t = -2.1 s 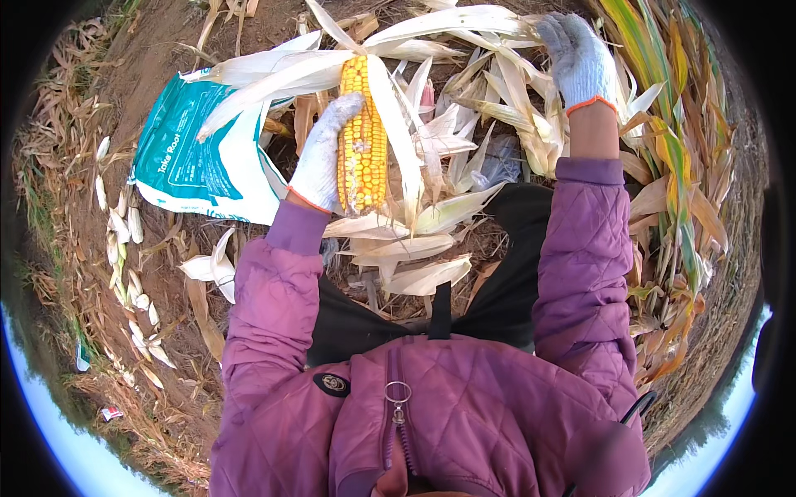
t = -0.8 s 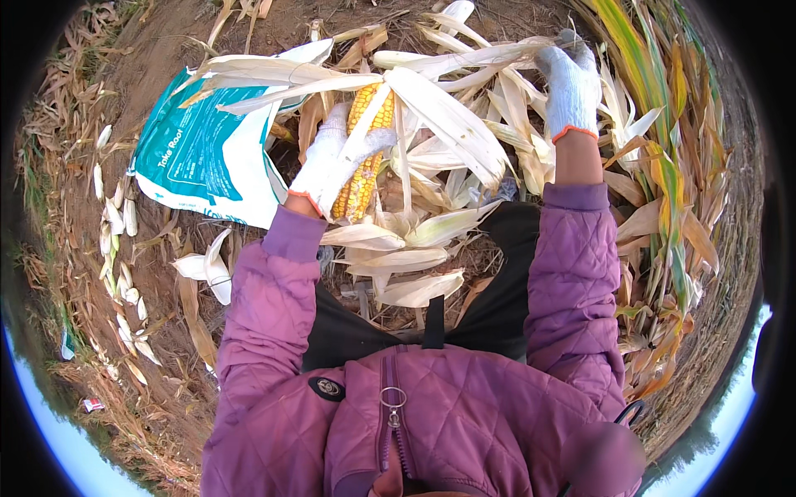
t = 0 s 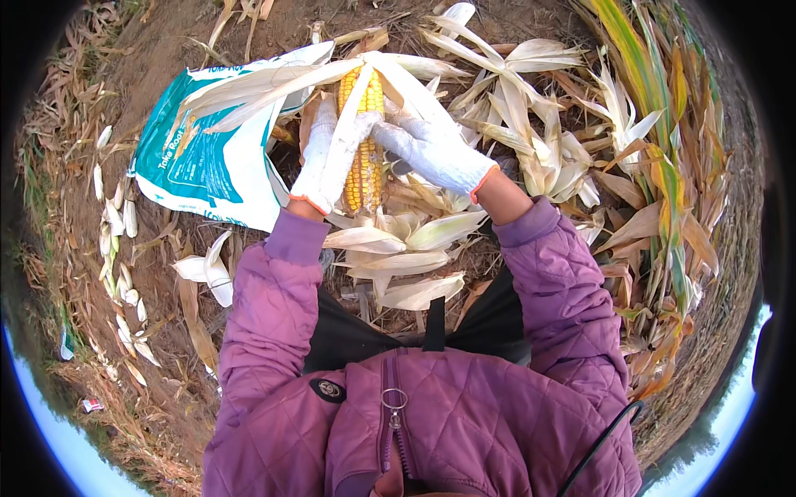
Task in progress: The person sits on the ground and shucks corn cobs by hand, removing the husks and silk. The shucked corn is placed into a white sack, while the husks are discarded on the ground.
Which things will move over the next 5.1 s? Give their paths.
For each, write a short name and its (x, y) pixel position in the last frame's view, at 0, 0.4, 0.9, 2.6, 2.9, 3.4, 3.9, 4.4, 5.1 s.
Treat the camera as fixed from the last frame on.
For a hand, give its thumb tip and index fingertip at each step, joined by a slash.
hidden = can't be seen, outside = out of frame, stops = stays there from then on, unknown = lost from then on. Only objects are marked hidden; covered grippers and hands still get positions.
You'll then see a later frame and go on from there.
yellow corn cob: (362, 143) (391, 150) (428, 148) (407, 122) (384, 142) (356, 151) (320, 168) hidden hidden
bunch of pale corn husks: (371, 68) (406, 86) (479, 41) hidden hidden hidden hidden hidden hidden
left hand: (370, 118)/(355, 93) (414, 157)/(385, 106) (437, 185)/(415, 119) (358, 119)/(355, 94) (262, 131)/(250, 110) (272, 134)/(260, 120) (194, 137)/(193, 132) (208, 118)/(205, 115) (344, 190)/(345, 178)
right hand: (376, 144)/(376, 120) (381, 110)/(401, 81) (455, 46)/(442, 50) (397, 120)/(403, 109) (373, 135)/(380, 134) (345, 144)/(354, 145) (312, 156)/(317, 162) (322, 127)/(310, 118) (431, 89)/(442, 62)

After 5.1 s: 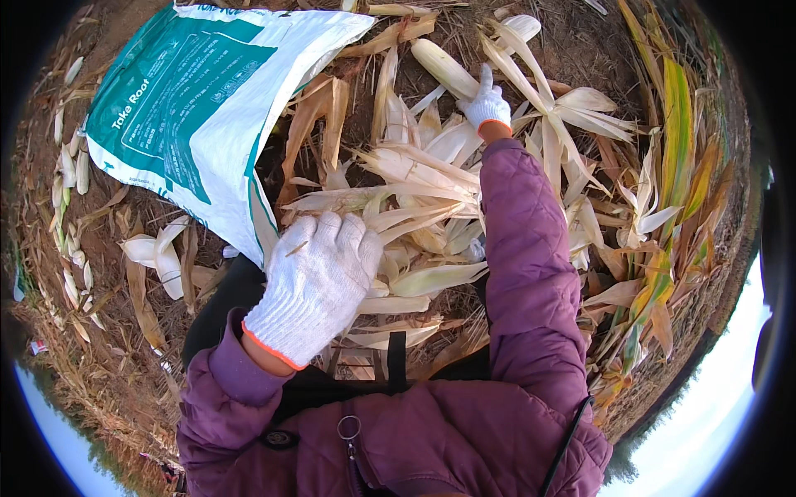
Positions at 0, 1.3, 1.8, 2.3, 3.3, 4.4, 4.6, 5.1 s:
yellow corn cob with brown tip: (449, 72) (510, 176) (508, 160) (456, 213) (453, 158) (596, 166) (587, 161) (459, 177)
bunch of tan corn husks: hidden hidden hidden hidden hidden (449, 147) (457, 87) (356, 136)
left hand: (352, 261)/(356, 243) (484, 283)/(451, 184) (501, 235)/(463, 162) (457, 175)/(464, 152) (445, 127)/(453, 110) (395, 126)/(417, 130) (500, 264)/(504, 270) (429, 146)/(453, 132)
right hand: (464, 103)/(487, 75) (615, 219)/(647, 182) (586, 160)/(550, 141) (520, 196)/(493, 181) (550, 225)/(585, 192) (640, 171)/(638, 151) (605, 167)/(620, 149) (450, 246)/(501, 170)

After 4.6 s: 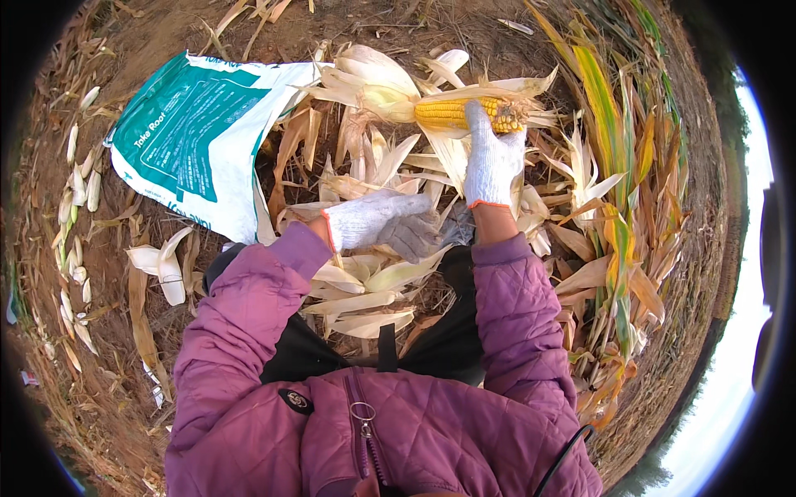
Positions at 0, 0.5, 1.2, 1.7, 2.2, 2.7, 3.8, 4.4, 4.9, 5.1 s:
yellow corn cob with brown tip: (470, 114) (383, 139) (390, 178) (366, 156) (375, 151) (412, 172) (408, 194) (413, 206) (408, 196) (404, 200)
bunch of tan corn husks: (373, 87) (320, 118) (429, 117) (383, 95) (373, 102) (414, 118) (502, 85) (483, 78) (493, 76) (486, 74)
left hand: (422, 192)/(435, 209) (361, 122)/(380, 119) (406, 188)/(409, 171) (382, 158)/(382, 159) (403, 166)/(390, 132) (418, 207)/(404, 145) (423, 218)/(417, 178) (414, 224)/(432, 195) (417, 213)/(424, 181) (417, 212)/(414, 179)
right hand: (472, 106)/(494, 101) (374, 165)/(404, 126) (496, 109)/(491, 111) (531, 106)/(550, 104) (393, 149)/(382, 141) (442, 121)/(432, 117) (464, 95)/(444, 110) (469, 92)/(459, 109) (470, 86)/(449, 102) (458, 85)/(434, 102)

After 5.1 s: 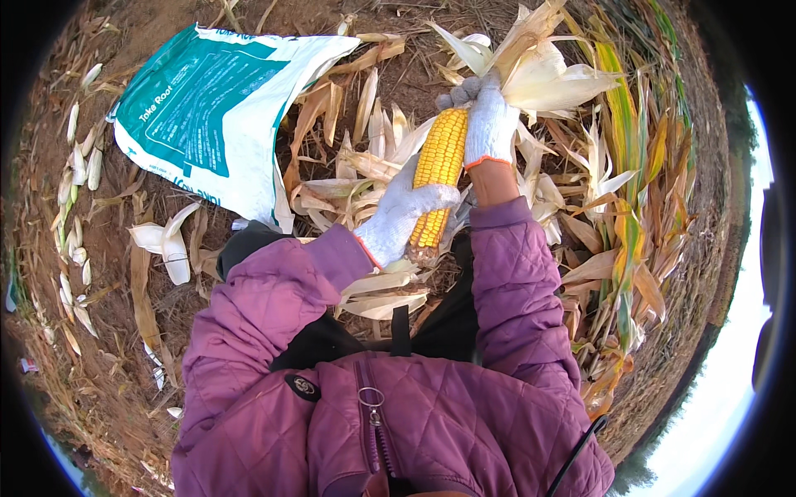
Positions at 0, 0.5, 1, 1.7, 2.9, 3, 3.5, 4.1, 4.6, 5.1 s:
yellow corn cob with brown tip: (438, 180) (435, 177) (438, 175) (415, 135) hidden hidden hidden hidden hidden hidden
white and teal sack: (209, 118) (209, 118) (209, 118) (209, 118) (190, 130) (199, 122) (208, 119) (222, 114) (181, 81) (129, 79)
bunch of tan corn husks: (525, 62) (504, 53) (536, 66) hidden hidden hidden hidden hidden hidden hidden
left hand: (453, 194)/(447, 159) (452, 204)/(450, 153) (454, 187)/(461, 163) (404, 135)/(395, 106) (202, 108)/(200, 97) (213, 98)/(211, 86) (268, 121)/(265, 115) (291, 101)/(285, 99) (100, 36)/(83, 54) (63, 119)/(63, 112)
right hand: (496, 69)/(470, 84) (489, 66)/(474, 83) (508, 72)/(500, 86) (420, 107)/(406, 106) (341, 116)/(318, 124) (418, 143)/(385, 151) (251, 151)/(266, 140) (269, 147)/(276, 138) (304, 29)/(314, 60) (170, 75)/(211, 60)

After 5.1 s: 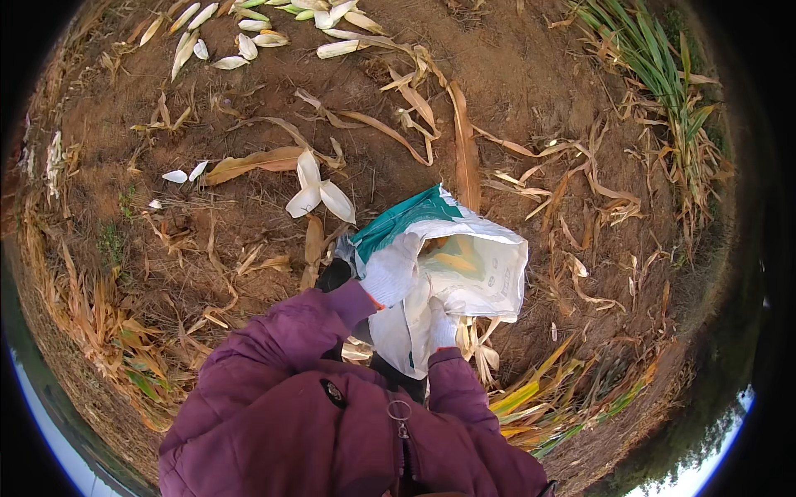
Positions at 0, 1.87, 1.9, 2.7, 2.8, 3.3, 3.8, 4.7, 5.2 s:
white and teal sack: (435, 267) (323, 105) (310, 103) (107, 285) (106, 281) (82, 251) (58, 148) (109, 34) (57, 79)
left hand: (415, 261)/(418, 242) (187, 181)/(213, 126) (167, 185)/(192, 129) (69, 400)/(73, 409) (69, 392)/(71, 397) (39, 328)/(40, 328) unknown
right hand: (437, 299)/(446, 293) (403, 215)/(404, 210) (383, 210)/(389, 206) (26, 250)/(64, 246) (22, 245)/(61, 243) (26, 192)/(42, 198) unknown

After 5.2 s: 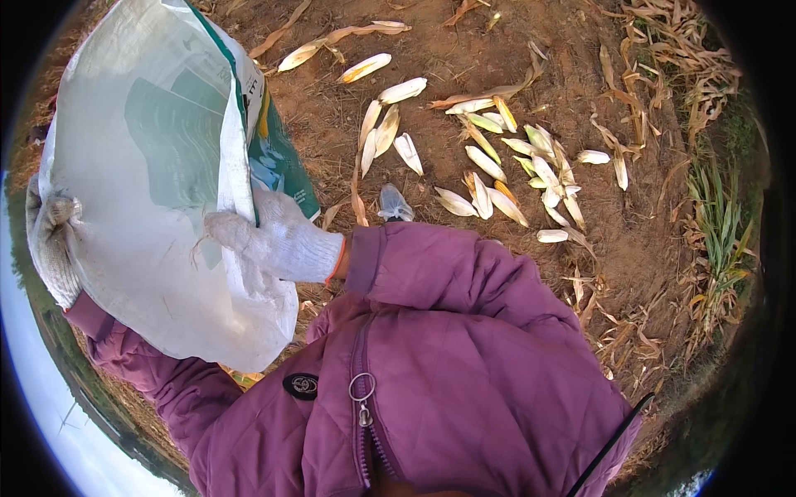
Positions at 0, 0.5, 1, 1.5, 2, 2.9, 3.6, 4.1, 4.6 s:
white and teal sack: (180, 180) (288, 138) (283, 144) stops
unshucked corn ear: (593, 157) (593, 157) (593, 157) (593, 157) (593, 157) hidden (540, 155) hidden hidden
unshucked corn ear: (621, 171) (621, 171) (621, 171) (621, 171) (621, 171) (607, 183) (552, 155) hidden hidden
unshucked corn ear: (573, 209) (573, 209) (573, 209) (573, 209) (573, 209) (573, 209) (573, 209) (569, 203) (534, 149)
left hand: (60, 206)/(52, 177) (332, 178)/(334, 168) (455, 200)/(458, 194) (561, 177)/(567, 165) (579, 169)/(588, 155) (582, 155)/(585, 146) (529, 161)/(530, 149) (537, 189)/(546, 175) (521, 196)/(529, 184)
right hand: (215, 227)/(227, 211) (459, 227)/(465, 226) (545, 242)/(548, 241) (597, 207)/(603, 203) (618, 187)/(629, 186) (607, 178)/(613, 181) (546, 168)/(555, 165) (568, 212)/(579, 205) (555, 202)/(569, 199)

